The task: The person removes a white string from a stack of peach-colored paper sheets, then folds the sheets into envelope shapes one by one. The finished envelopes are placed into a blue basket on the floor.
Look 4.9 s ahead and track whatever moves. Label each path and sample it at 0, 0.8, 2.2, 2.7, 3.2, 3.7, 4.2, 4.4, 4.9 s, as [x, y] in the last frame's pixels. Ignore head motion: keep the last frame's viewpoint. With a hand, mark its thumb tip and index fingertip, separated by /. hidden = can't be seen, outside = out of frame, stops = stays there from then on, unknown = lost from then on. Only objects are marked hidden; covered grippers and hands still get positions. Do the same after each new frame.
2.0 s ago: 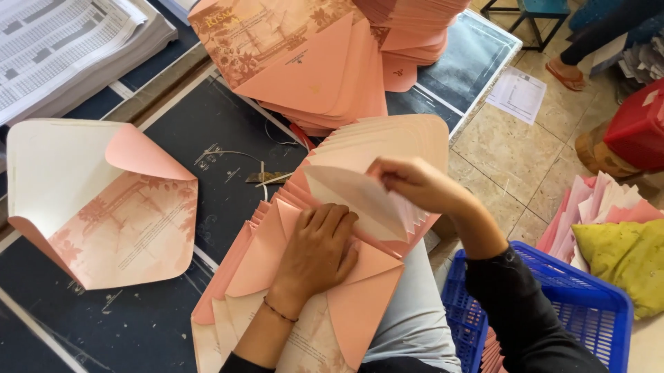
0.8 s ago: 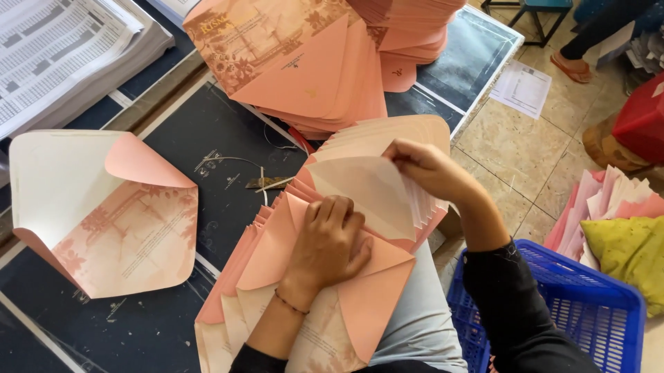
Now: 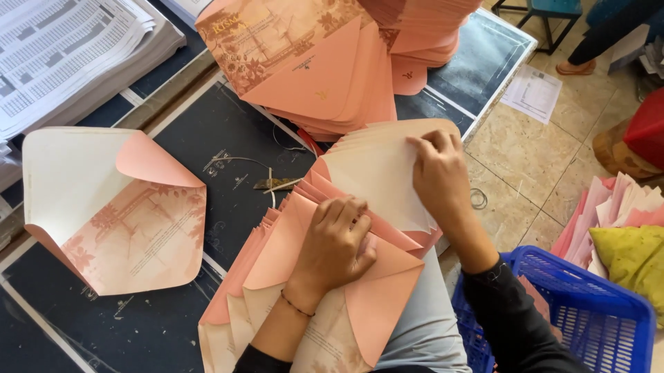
fanned stack of peach envelopes: [322, 257] [324, 256] [328, 255] [329, 255] [327, 251] [329, 243] stops
left hand: [373, 236]/[364, 226] [382, 234]/[374, 215] [391, 228]/[384, 208] [390, 233]/[385, 217] [398, 221]/[388, 203] [401, 218]/[389, 198] [410, 216]/[397, 193] [402, 237]/[386, 214] [417, 212]/[401, 188]
right hand: [418, 154]/[407, 144] [416, 172]/[400, 170] [416, 170]/[388, 156] [373, 192]/[359, 182] [413, 165]/[389, 156] [390, 168]/[378, 156] [408, 156]/[389, 150] [375, 199]/[352, 180] [451, 153]/[440, 130]

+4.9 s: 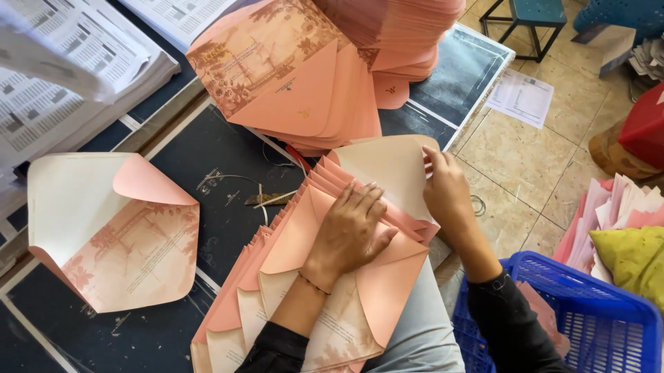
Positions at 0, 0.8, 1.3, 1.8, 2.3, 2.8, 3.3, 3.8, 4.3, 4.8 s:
left hand: [399, 230]/[384, 206] [396, 222]/[388, 207] [400, 209]/[395, 193] [397, 217]/[390, 204] [401, 212]/[400, 195] [403, 217]/[394, 204] [406, 208]/[397, 197] stops
right hand: [435, 168]/[422, 147] [392, 177]/[375, 167] [414, 161]/[402, 158] [385, 185]/[368, 174] [443, 151]/[425, 146] [378, 195]/[364, 183] [429, 180]/[433, 162] [430, 175]/[434, 160] [431, 170]/[432, 164] [470, 169]/[470, 151]

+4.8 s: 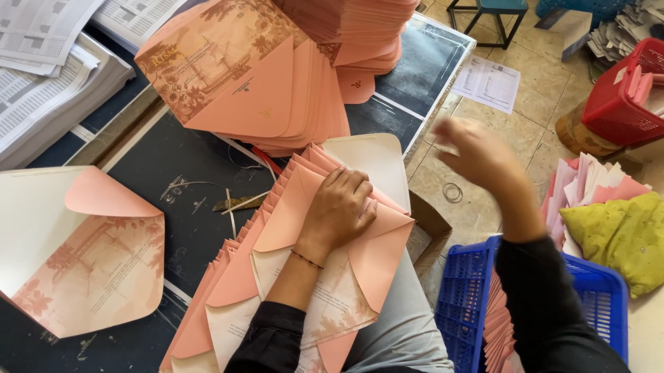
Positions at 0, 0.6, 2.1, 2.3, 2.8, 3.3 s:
fanned stack of peach envelopes: [297, 256] [299, 258] [293, 275] [292, 277] [288, 283] [281, 298]
left hand: [374, 200]/[368, 192] [375, 203]/[369, 190] [375, 232]/[369, 219] [373, 235]/[375, 217] [367, 238]/[364, 229] [358, 269]/[363, 252]
right hand: [437, 161]/[436, 142] [369, 145]/[371, 126] [425, 192]/[424, 179] [452, 173]/[433, 144] [358, 200]/[336, 183] [337, 217]/[323, 189]

